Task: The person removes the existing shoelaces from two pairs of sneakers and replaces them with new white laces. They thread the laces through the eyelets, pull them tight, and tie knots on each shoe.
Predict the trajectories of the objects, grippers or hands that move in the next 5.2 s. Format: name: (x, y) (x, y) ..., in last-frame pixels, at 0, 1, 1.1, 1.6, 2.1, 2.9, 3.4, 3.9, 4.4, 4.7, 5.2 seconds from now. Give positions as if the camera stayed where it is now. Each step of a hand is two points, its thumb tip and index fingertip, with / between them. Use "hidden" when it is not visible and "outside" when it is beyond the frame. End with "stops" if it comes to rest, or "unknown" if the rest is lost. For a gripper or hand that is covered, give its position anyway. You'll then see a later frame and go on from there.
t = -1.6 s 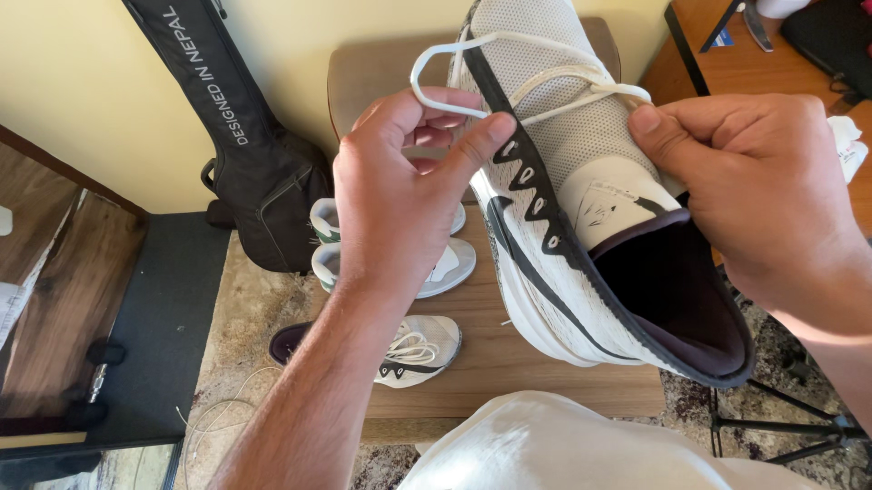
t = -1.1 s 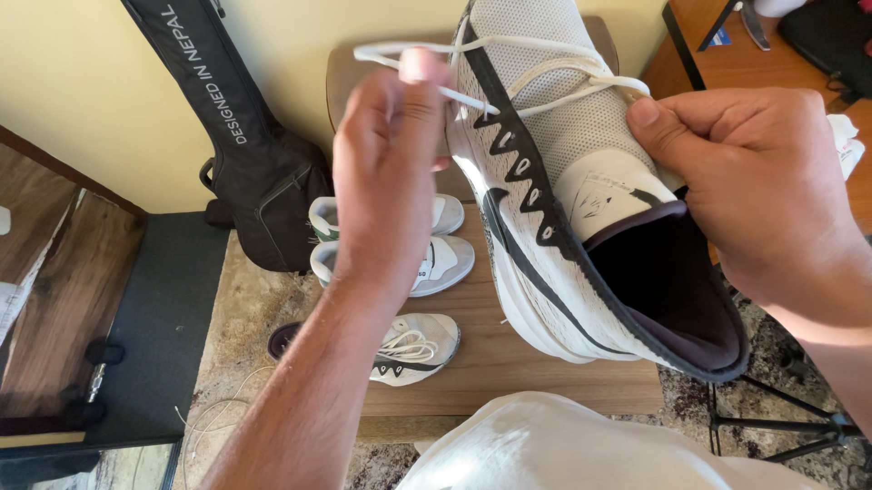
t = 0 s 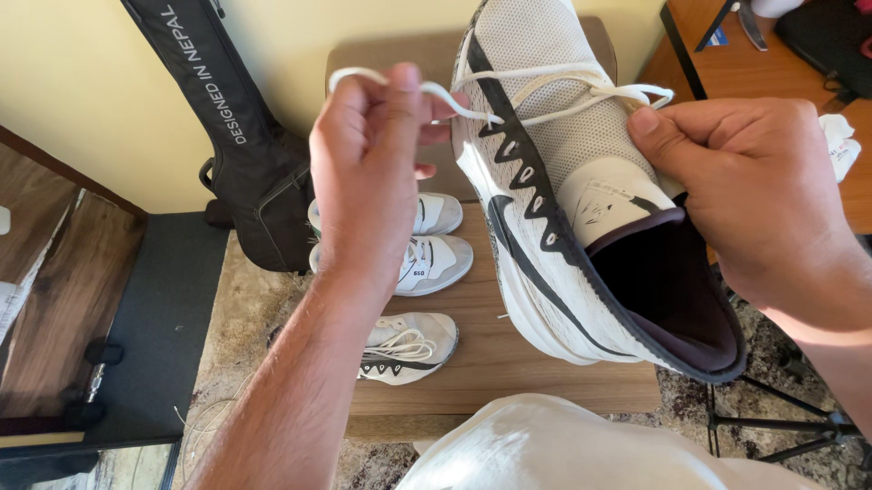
white and black Nike sneaker: (586, 193) (583, 191) (582, 191) (576, 190) (574, 198) (576, 199) (579, 220) (562, 250) (584, 283) (598, 328) (574, 314)
white shoelace: (456, 98) (447, 112) (446, 113) (449, 108) (458, 112) (457, 144) (533, 101) (485, 63) (437, 68) (403, 91) (261, 126)
left hand: (413, 78)/(424, 103) (404, 95)/(422, 111) (371, 89)/(409, 110) (388, 94)/(404, 111) (433, 94)/(443, 111) (401, 126)/(381, 138) (515, 85)/(503, 91) (356, 1)/outside (370, 79)/(377, 77) (457, 91)/(462, 93) (479, 33)/(475, 37)
right hand: (640, 114)/(617, 131) (636, 122)/(615, 136) (637, 121)/(615, 132) (632, 114)/(610, 130) (631, 120)/(610, 138) (635, 117)/(621, 128) (602, 152)/(604, 161) (582, 200)/(581, 191) (605, 244)/(601, 237) (615, 291)/(615, 291) (598, 295)/(600, 300)

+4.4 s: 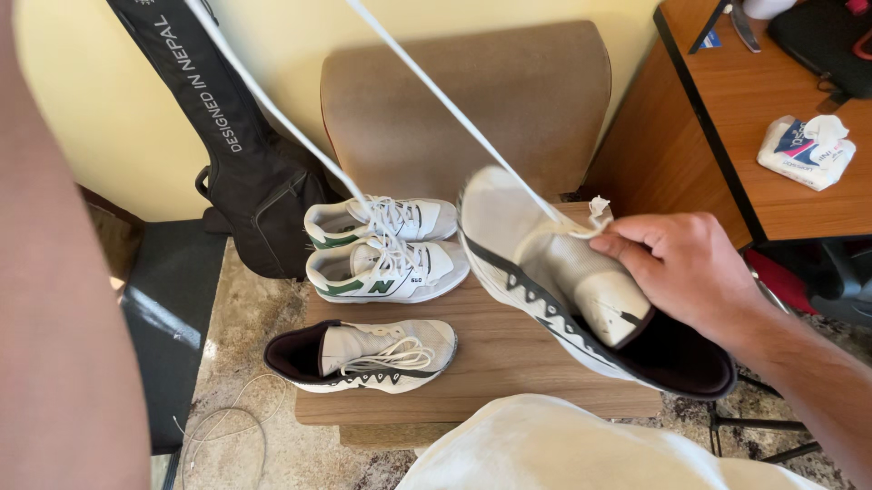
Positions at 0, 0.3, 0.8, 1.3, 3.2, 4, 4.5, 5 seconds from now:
white and black Nike sneaker: (579, 289) (596, 331) (572, 316) (551, 318) stops
white shoelace: (422, 79) (389, 105) (247, 147) (532, 234) (557, 303) (533, 216) (527, 250) (543, 265)
left hand: (356, 93)/(363, 91) (443, 103)/(448, 104) (462, 44)/(458, 48) (531, 184)/(528, 185) (301, 167)/(321, 171) (481, 172)/(513, 174) (503, 187)/(532, 184) (516, 204)/(513, 224)
right hand: (601, 247)/(596, 239) (613, 291)/(613, 291) (597, 295)/(600, 300) (580, 205)/(557, 189) unknown

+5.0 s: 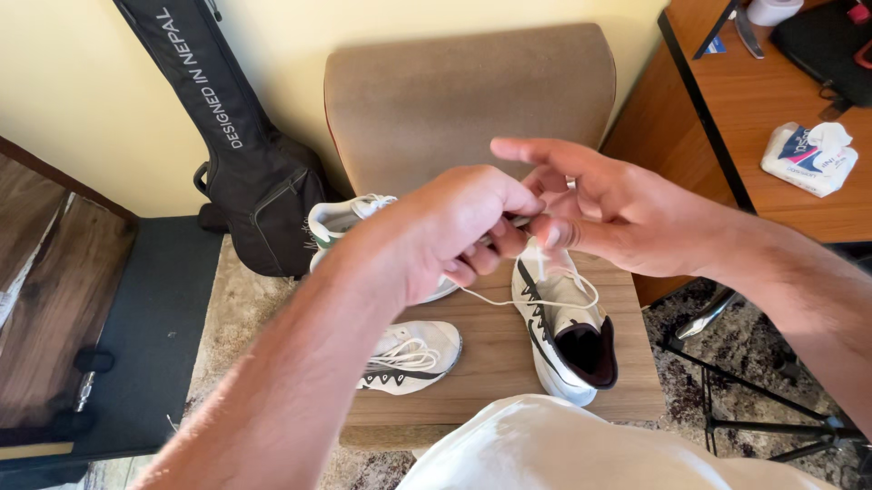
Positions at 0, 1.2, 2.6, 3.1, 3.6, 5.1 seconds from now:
white shoelace: (552, 265) (453, 241) (513, 271) (458, 231) (500, 248) (559, 254)
left hand: (526, 203)/(523, 224) (178, 245)/(161, 265) (492, 228)/(464, 245) (346, 209)/(313, 229) (439, 229)/(463, 274) (500, 252)/(498, 271)
right hand: (537, 216)/(507, 170) (714, 197)/(704, 196) (505, 248)/(488, 249) (581, 239)/(573, 272) (534, 226)/(540, 222) (613, 250)/(603, 251)

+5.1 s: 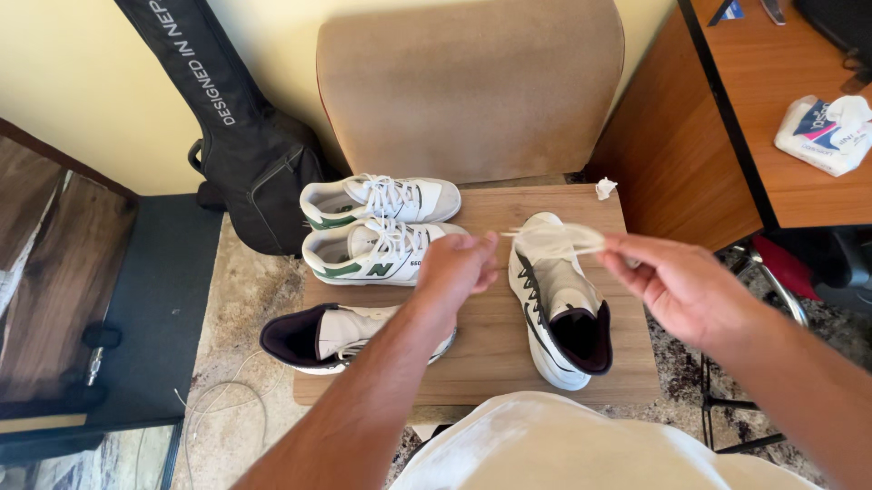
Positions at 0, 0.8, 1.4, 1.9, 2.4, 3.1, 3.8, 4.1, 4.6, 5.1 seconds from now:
white and black Nike sneaker: (559, 302) (559, 302) (544, 302) (495, 260) (441, 250) (481, 246) (535, 331) (540, 309) (495, 261) (485, 277)
white shoelace: (561, 242) (578, 305) stops
left hand: (501, 239)/(498, 258) (448, 341)/(453, 358) (449, 326)/(448, 346) (541, 288)/(509, 264) (539, 203)/(539, 195) (378, 201)/(401, 198) (334, 222)/(387, 241) (336, 212)/(386, 238) (304, 236)/(332, 183) (307, 324)/(294, 183)
right hand: (618, 238)/(607, 239) (630, 325)/(625, 301) (586, 335)/(599, 327) (584, 291)/(574, 276) (565, 269)/(563, 239) (623, 215)/(623, 249) (642, 176)/(639, 216) (627, 148)/(620, 196) (677, 160)/(645, 194) (706, 270)/(671, 163)

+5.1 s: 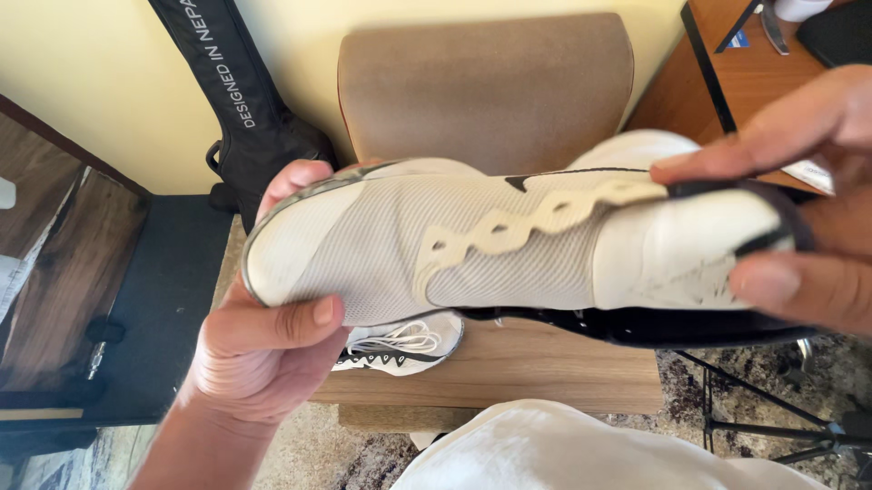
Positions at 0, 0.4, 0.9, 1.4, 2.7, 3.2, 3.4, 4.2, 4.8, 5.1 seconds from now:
white and black Nike sneaker: (525, 245) (498, 241) (491, 249) (552, 273) (538, 292) stops
white shoelace: (594, 301) (594, 301) (594, 301) (594, 301) (594, 301) (611, 267) (611, 269) (584, 217) (587, 230) (577, 210)
left hand: (332, 302)/(321, 169) (275, 350)/(238, 197) (271, 331)/(261, 189) (395, 233)/(400, 223) (451, 319)/(455, 323) (422, 334)/(431, 341) (443, 314)/(450, 319) (565, 254)/(574, 271) (554, 241)/(556, 261) (569, 242)/(565, 267)
right hand: (721, 264)/(687, 164) (638, 364)/(616, 243) (626, 305)/(613, 253) (638, 240)/(618, 248) (611, 288)/(666, 280) (637, 277)/(665, 279) (634, 281)/(657, 284) (557, 287)/(556, 277) (586, 257)/(552, 266) (566, 257)/(548, 261)

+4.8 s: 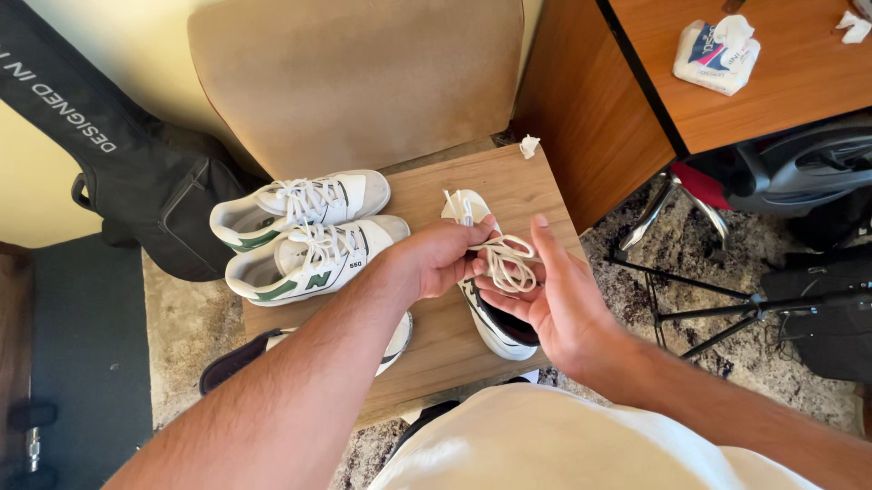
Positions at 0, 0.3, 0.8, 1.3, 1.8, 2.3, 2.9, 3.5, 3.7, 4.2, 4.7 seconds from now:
white shoelace: (504, 259) (490, 245) (486, 233) (454, 208) (460, 211) (480, 223) (472, 248) (470, 232) stops
left hand: (492, 220)/(499, 240) (506, 218)/(509, 244) (487, 203)/(497, 222) (429, 159)/(437, 170) (458, 160)/(469, 181) (479, 205)/(478, 205) (473, 237)/(470, 226) (446, 235)/(424, 225) (456, 257)/(468, 264) (481, 254)/(470, 251) (476, 260)/(455, 258)
right hand: (524, 238)/(494, 253) (504, 243)/(489, 248) (487, 253)/(492, 236) (486, 249)/(494, 232) (454, 232)/(469, 222) (494, 250)/(493, 226) (477, 306)/(472, 279) (516, 256)/(508, 235) (502, 263)/(491, 240) (502, 294)/(493, 221) (509, 310)/(497, 235)

